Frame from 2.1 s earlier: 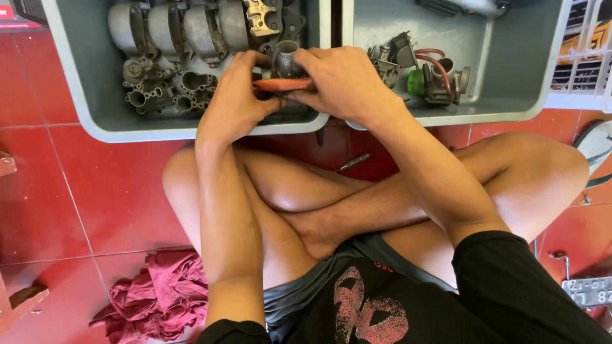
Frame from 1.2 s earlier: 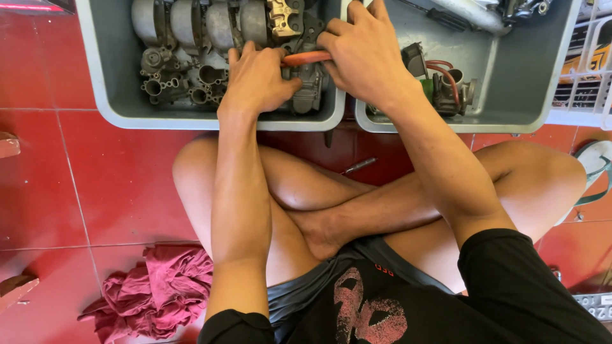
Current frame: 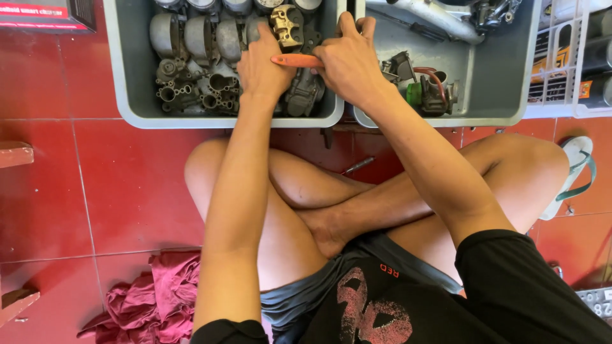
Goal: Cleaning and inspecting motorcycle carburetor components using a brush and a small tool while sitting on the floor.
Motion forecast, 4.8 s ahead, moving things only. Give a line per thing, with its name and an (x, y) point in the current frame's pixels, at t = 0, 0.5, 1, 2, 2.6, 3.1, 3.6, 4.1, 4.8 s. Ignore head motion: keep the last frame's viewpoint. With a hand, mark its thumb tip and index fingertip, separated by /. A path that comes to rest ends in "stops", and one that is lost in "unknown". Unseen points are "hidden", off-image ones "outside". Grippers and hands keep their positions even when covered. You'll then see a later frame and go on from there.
orange-handled cleaning brush: (306, 61) (298, 62) (304, 45) (522, 37) (488, 24) (370, 45) (472, 48) (465, 79) (490, 66)
gray carburetor body with round intake: (389, 76) (389, 76) (390, 75) (391, 74) (430, 55) (380, 80) (388, 69) (392, 87) (383, 81)
gray carburetor float bowl: (403, 66) (403, 66) (403, 66) (403, 66) (403, 66) (376, 53) (450, 50) (437, 86) (441, 76)
left hand: (290, 59)/(265, 39) (286, 48)/(269, 30) (289, 58)/(258, 33) (390, 85)/(386, 58) (407, 79)/(434, 19) (353, 62)/(372, 37) (390, 103)/(378, 29) (397, 114)/(390, 49) (373, 87)/(370, 62)
right hand: (317, 65)/(325, 61) (320, 55)/(327, 55) (321, 46)/(318, 42) (495, 41)/(499, 34) (473, 43)/(488, 10) (386, 60)/(389, 46) (450, 77)/(475, 34) (424, 116)/(432, 63) (445, 100)/(444, 44)

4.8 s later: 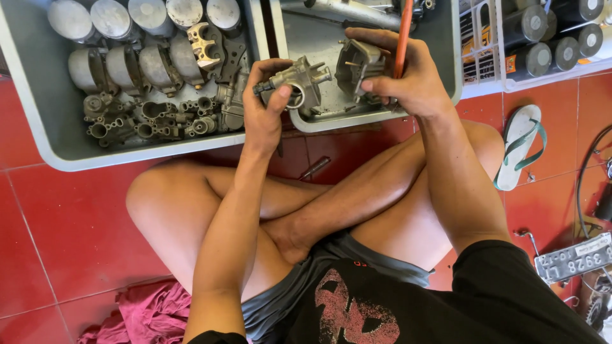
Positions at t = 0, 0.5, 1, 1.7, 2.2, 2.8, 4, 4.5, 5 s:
orange-handled cleaning brush: (401, 53) (384, 55) (391, 51) (374, 60) (371, 62) (372, 59) (388, 56) (390, 72) (389, 71)
gray carburetor float bowl: (360, 69) (343, 73) (347, 71) (339, 72) (337, 72) (338, 69) (346, 77) (342, 83) (343, 77)
left hand: (290, 90)/(289, 64) (303, 97)/(291, 68) (304, 95)/(291, 69) (307, 93)/(290, 67) (308, 90)/(290, 69) (307, 89)/(289, 68) (292, 97)/(288, 64) (266, 99)/(289, 65) (278, 97)/(283, 68)
right hand: (366, 92)/(355, 37) (348, 91)/(340, 48) (353, 84)/(345, 43) (340, 89)/(333, 46) (339, 88)/(333, 47) (340, 85)/(335, 40) (353, 90)/(346, 49) (347, 110)/(349, 62) (346, 102)/(351, 56)

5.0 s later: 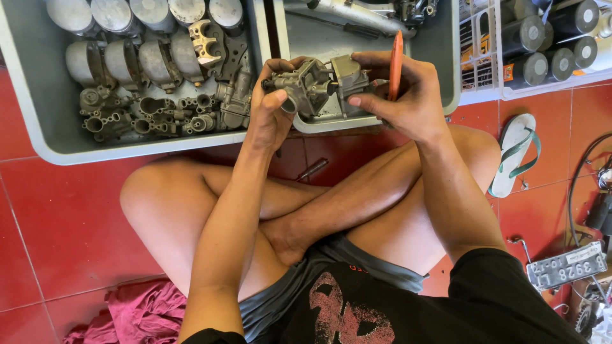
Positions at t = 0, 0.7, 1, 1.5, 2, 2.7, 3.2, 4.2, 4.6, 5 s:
orange-handled cleaning brush: (395, 76) (392, 63) (392, 63) (396, 60) (392, 64) (390, 65) (414, 63) (373, 82) (372, 82) (381, 73)
gray carburetor float bowl: (349, 80) (348, 73) (348, 70) (352, 71) (350, 71) (349, 70) (365, 73) (345, 79) stops
left hand: (284, 97)/(289, 68) (292, 92)/(283, 68) (297, 89)/(282, 69) (298, 88)/(283, 69) (302, 88)/(286, 70) (304, 88)/(286, 70) (276, 68)/(285, 67) (287, 74)/(285, 72) (292, 75)/(286, 69) (280, 73)/(280, 70)
right hand: (351, 105)/(359, 60) (354, 93)/(356, 50) (350, 88)/(356, 45) (357, 83)/(359, 44) (353, 90)/(359, 48) (350, 91)/(357, 48) (378, 98)/(378, 46) (346, 106)/(345, 56) (348, 106)/(343, 56) (360, 103)/(355, 50)

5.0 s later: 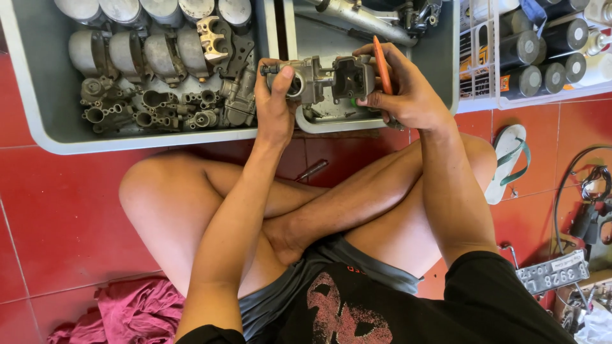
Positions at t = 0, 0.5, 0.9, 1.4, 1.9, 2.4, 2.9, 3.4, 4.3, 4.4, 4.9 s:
orange-handled cleaning brush: (384, 76) (383, 70) (380, 70) (374, 70) (361, 76) (379, 79) (347, 83) (379, 85) (433, 118) (425, 106) (353, 81)
gray carburetor body with round intake: (301, 80) (302, 82) (308, 85) (307, 84) (308, 86) (310, 78) (293, 60) (326, 82) (365, 79) (364, 68) (316, 60)
gray carburetor float bowl: (352, 78) (356, 80) (353, 82) (348, 79) (340, 83) (347, 79) (317, 76) (329, 105) (374, 112) (367, 111) (322, 100)
left hand: (286, 72)/(285, 70) (304, 80)/(291, 69) (315, 86)/(298, 71) (316, 83)/(296, 72) (314, 86)/(294, 75) (331, 97)/(297, 34) (320, 102)/(271, 42) (340, 134)/(309, 51) (385, 133)/(329, 43) (387, 121)/(343, 28) (280, 57)/(311, 45)
right hand: (363, 105)/(360, 53) (359, 92)/(361, 53) (356, 91)/(353, 56) (347, 87)/(349, 55) (340, 92)/(338, 63) (344, 109)/(352, 55) (317, 108)/(326, 53) (342, 123)/(349, 69) (376, 159)/(397, 82) (389, 142)/(389, 69) (312, 108)/(332, 67)

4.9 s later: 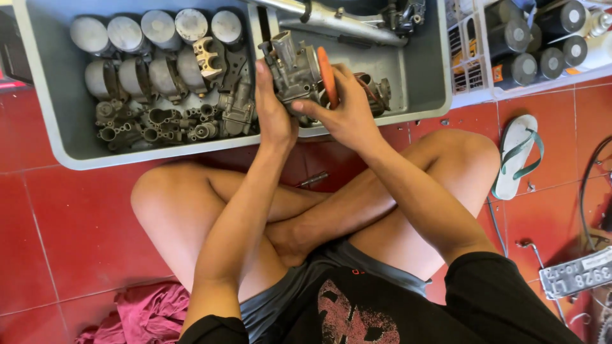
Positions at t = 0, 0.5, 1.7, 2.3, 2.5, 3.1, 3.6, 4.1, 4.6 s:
orange-handled cleaning brush: (329, 81) (379, 52) (347, 100) (371, 79) (357, 89) (356, 81) (357, 81) (354, 114) (300, 174)
gray carburetor body with round intake: (292, 67) (290, 76) (303, 92) (315, 97) (315, 106) (320, 106) (322, 105) (302, 89) (305, 87)
gray carburetor float bowl: (302, 101) (297, 105) (308, 121) (314, 123) (318, 126) (318, 125) (319, 125) (304, 118) (304, 116)
left hand: (258, 68)/(287, 55) (267, 73)/(277, 64) (283, 85)/(295, 73) (304, 95)/(305, 84) (312, 98)/(311, 84) (311, 99)/(309, 84) (309, 95)/(310, 82) (278, 80)/(295, 75) (279, 77)/(297, 73)
right hand: (294, 109)/(310, 72) (385, 36)/(349, 58) (328, 102)/(322, 93) (356, 81)/(339, 67) (322, 95)/(319, 88) (317, 97)/(319, 92) (316, 91)/(318, 85) (336, 129)/(328, 129) (315, 176)/(311, 172)

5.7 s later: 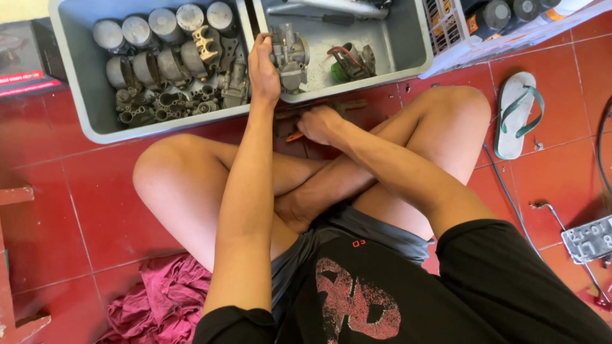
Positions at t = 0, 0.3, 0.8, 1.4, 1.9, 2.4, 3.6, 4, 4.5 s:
orange-handled cleaning brush: (299, 134) (303, 119) (326, 100) (392, 21) (287, 4) (318, 21) (303, 45) (311, 49) (299, 45)
gray carburetor body with round intake: (289, 54) (290, 53) (289, 54) (291, 57) (282, 58) (272, 52) (255, 38) (252, 46) (254, 49)
gray carburetor float bowl: (293, 79) (293, 83) (294, 80) (296, 80) (288, 82) (281, 77) (264, 68) (265, 74) (268, 75)
left hand: (265, 42)/(279, 39) (267, 45)/(283, 40) (265, 47)/(279, 45) (266, 48)/(283, 50) (259, 43)/(275, 35) (248, 48)/(262, 38) (222, 40)/(242, 33) (222, 33)/(250, 23) (236, 37)/(247, 35)
right hand: (302, 126)/(312, 131) (310, 115)/(316, 116) (315, 112)/(331, 114) (364, 36)/(378, 9) (277, 34)/(279, 22) (298, 46)/(306, 38) (272, 78)/(278, 23) (277, 60)/(276, 42) (275, 58)/(272, 41)

